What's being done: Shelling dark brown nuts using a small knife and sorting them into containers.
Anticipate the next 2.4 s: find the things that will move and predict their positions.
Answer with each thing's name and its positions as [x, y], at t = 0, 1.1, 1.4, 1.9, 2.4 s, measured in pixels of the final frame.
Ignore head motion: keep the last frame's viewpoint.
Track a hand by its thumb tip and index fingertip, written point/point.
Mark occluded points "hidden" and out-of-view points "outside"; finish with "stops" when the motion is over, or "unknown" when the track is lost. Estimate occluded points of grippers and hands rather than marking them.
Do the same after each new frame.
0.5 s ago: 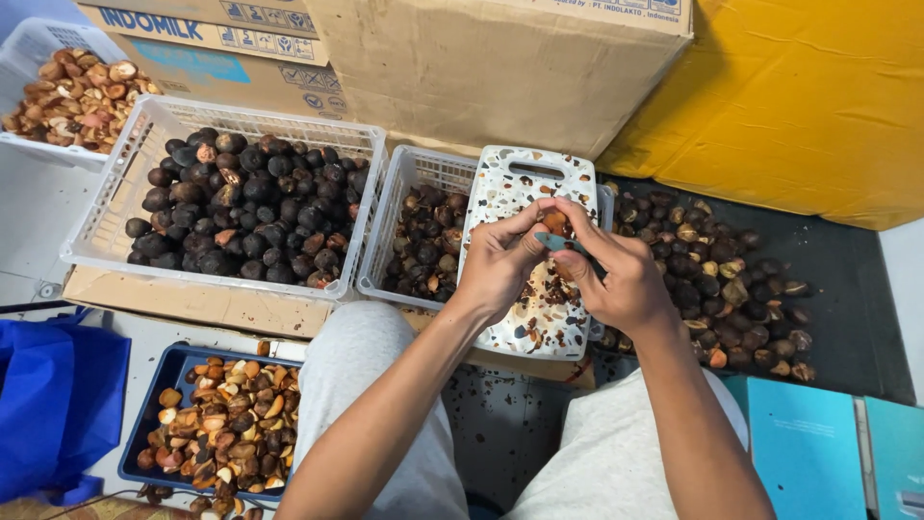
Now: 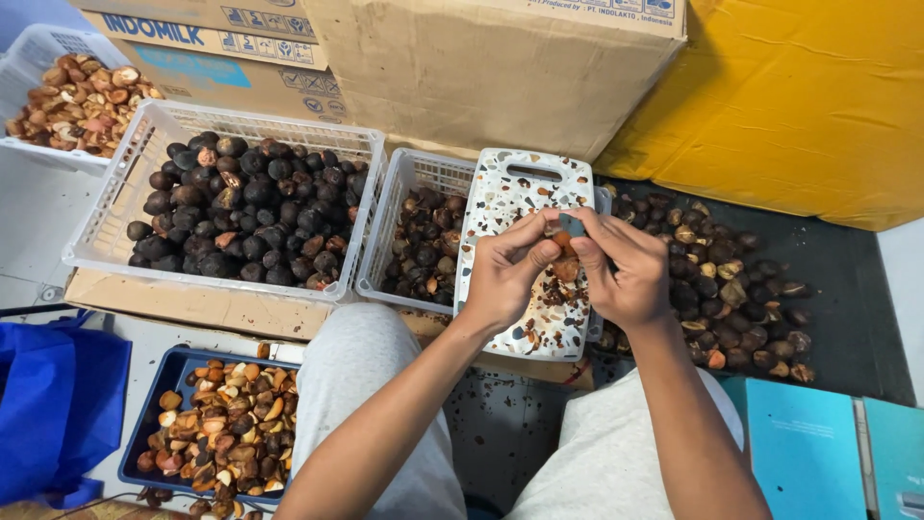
small knife: [572, 225] [570, 238] [566, 244] [563, 248] [569, 242]
brown nut: [560, 238] [554, 236] [553, 218] stops
left hand: [568, 239]/[572, 205] [565, 253]/[570, 218] [551, 229]/[556, 189] [556, 238]/[563, 205] [552, 240]/[559, 213]
right hand: [577, 234]/[570, 203] [571, 246]/[556, 213] [569, 251]/[563, 190] [559, 256]/[554, 216] [568, 256]/[573, 194]

